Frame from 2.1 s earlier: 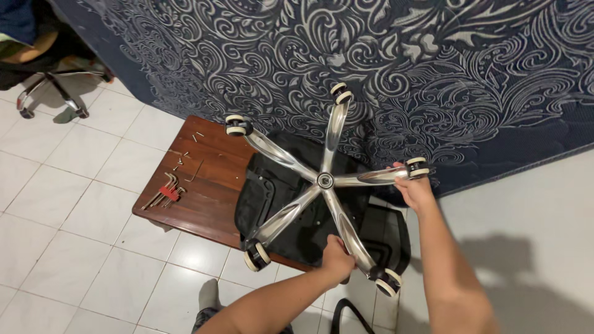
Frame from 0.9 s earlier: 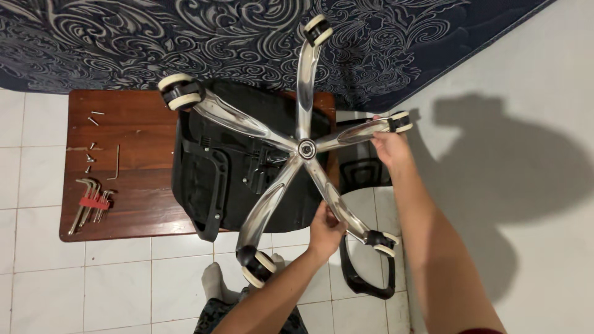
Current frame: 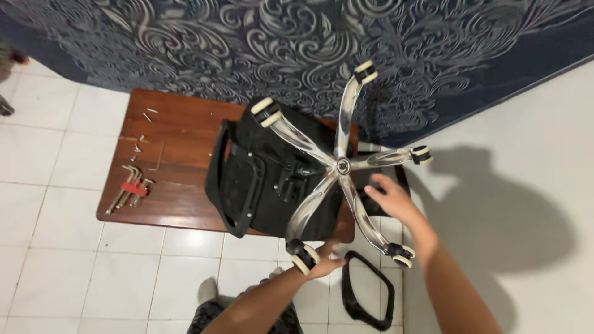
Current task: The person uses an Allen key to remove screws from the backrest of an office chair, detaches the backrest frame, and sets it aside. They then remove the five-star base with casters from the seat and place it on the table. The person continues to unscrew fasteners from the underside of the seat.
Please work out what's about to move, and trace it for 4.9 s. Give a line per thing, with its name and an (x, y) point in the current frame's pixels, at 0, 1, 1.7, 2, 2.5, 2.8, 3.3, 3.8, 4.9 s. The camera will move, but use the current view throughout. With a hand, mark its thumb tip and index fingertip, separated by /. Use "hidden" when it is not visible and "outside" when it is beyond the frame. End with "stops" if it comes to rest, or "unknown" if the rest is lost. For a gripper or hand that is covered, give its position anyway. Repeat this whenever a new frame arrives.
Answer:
long silver Allen key: (160, 156) hidden (146, 159) (154, 163) (213, 196) (254, 236) (289, 230) (278, 216) (268, 225)
left hand: (341, 262)/(337, 242) (83, 243)/(87, 239) (101, 230)/(107, 225) (113, 230)/(120, 224) (168, 232)/(173, 227) (208, 233)/(209, 226) (262, 234)/(240, 211) (263, 227)/(238, 210) (269, 228)/(241, 211)
right hand: (368, 188)/(374, 177) (157, 207)/(161, 200) (160, 172)/(167, 173) (164, 180)/(171, 181) (236, 207)/(237, 208) (276, 244)/(272, 243) (305, 233)/(304, 233) (290, 211)/(289, 209) (272, 216)/(281, 216)

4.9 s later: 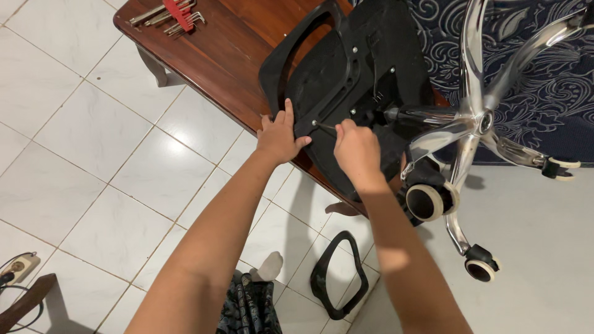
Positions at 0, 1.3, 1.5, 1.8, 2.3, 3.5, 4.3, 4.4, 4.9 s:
left hand: (310, 142)/(287, 101) (309, 135)/(296, 94) (331, 131)/(341, 123) (329, 129)/(339, 125) (332, 135)/(336, 130) (310, 138)/(286, 94) stops
right hand: (336, 125)/(343, 133) (346, 133)/(334, 137) (340, 131)/(335, 142) (345, 132)/(347, 137) (350, 126)/(341, 141) (343, 127)/(336, 137) (350, 124)/(356, 125) (353, 124)/(349, 133) (345, 136)/(333, 131)

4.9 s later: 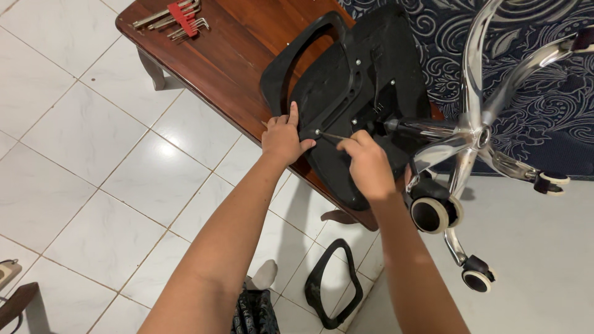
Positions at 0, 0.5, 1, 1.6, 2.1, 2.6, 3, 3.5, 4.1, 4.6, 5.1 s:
right hand: (353, 146)/(342, 141) (352, 139)/(344, 144) (352, 138)/(349, 144) (352, 139)/(348, 138) (350, 135)/(342, 141) (348, 140)/(349, 139) (352, 140)/(352, 137) (349, 143)/(351, 134) (354, 139)/(364, 125) (350, 143)/(347, 142) (357, 145)/(355, 137)

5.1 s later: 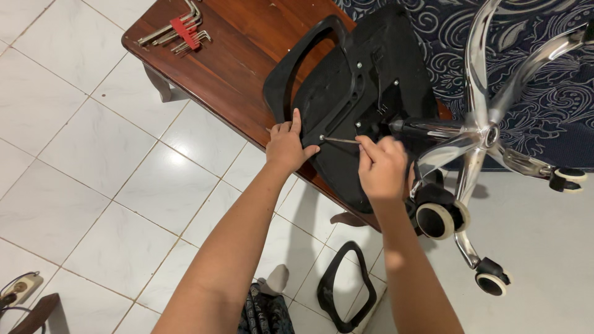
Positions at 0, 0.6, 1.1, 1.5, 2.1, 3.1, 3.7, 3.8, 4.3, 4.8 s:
left hand: (320, 152)/(295, 110) (319, 153)/(295, 111) (320, 153)/(295, 111) (319, 152)/(295, 111) (320, 149)/(296, 107) (320, 148)/(298, 105) (324, 140)/(323, 132) (325, 140)/(324, 130) (325, 143)/(326, 130) (324, 146)/(327, 131)
right hand: (363, 147)/(360, 140) (358, 141)/(361, 134) (351, 153)/(349, 146) (356, 148)/(362, 129) (359, 144)/(360, 141) (362, 140)/(361, 138) (358, 147)/(361, 142) (361, 143)/(361, 138) (364, 147)/(357, 141) (366, 144)/(362, 140)

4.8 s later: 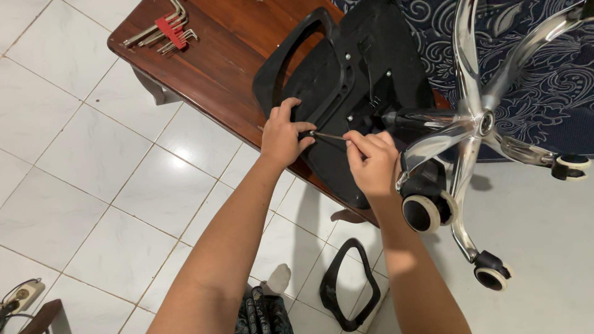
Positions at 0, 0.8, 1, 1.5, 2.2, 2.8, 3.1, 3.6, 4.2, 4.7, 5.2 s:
right hand: (350, 141)/(346, 137) (342, 144)/(343, 139) (346, 142)/(344, 136) (346, 140)/(348, 139) (345, 150)/(339, 141) (348, 147)/(346, 143) (347, 138)/(347, 136) (351, 147)/(339, 142) (347, 141)/(350, 138) (350, 137)/(354, 134) (340, 154)/(345, 148)

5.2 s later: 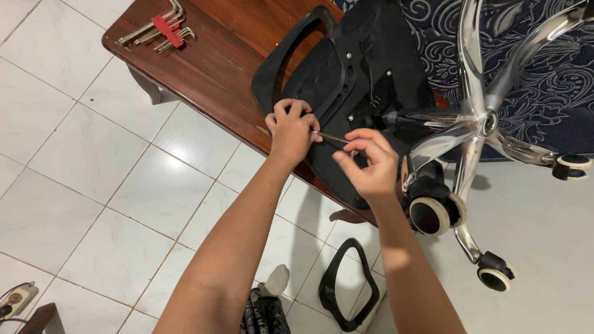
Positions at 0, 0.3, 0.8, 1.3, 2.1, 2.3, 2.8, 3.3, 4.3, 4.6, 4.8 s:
long silver Allen key: (339, 140) (351, 140) (316, 138) (246, 51) hidden outside outside outside hidden hidden hidden
silver armrest screw: (315, 133) (321, 134) (283, 114) (4, 9) hidden outside outside outside outside outside outside
left hand: (320, 140)/(315, 133) (328, 139)/(320, 132) (290, 121)/(283, 105) (9, 21)/outside unknown
right hand: (342, 152)/(347, 147) (379, 146)/(381, 135) (335, 151)/(333, 142) (308, 71)/(303, 53) unknown

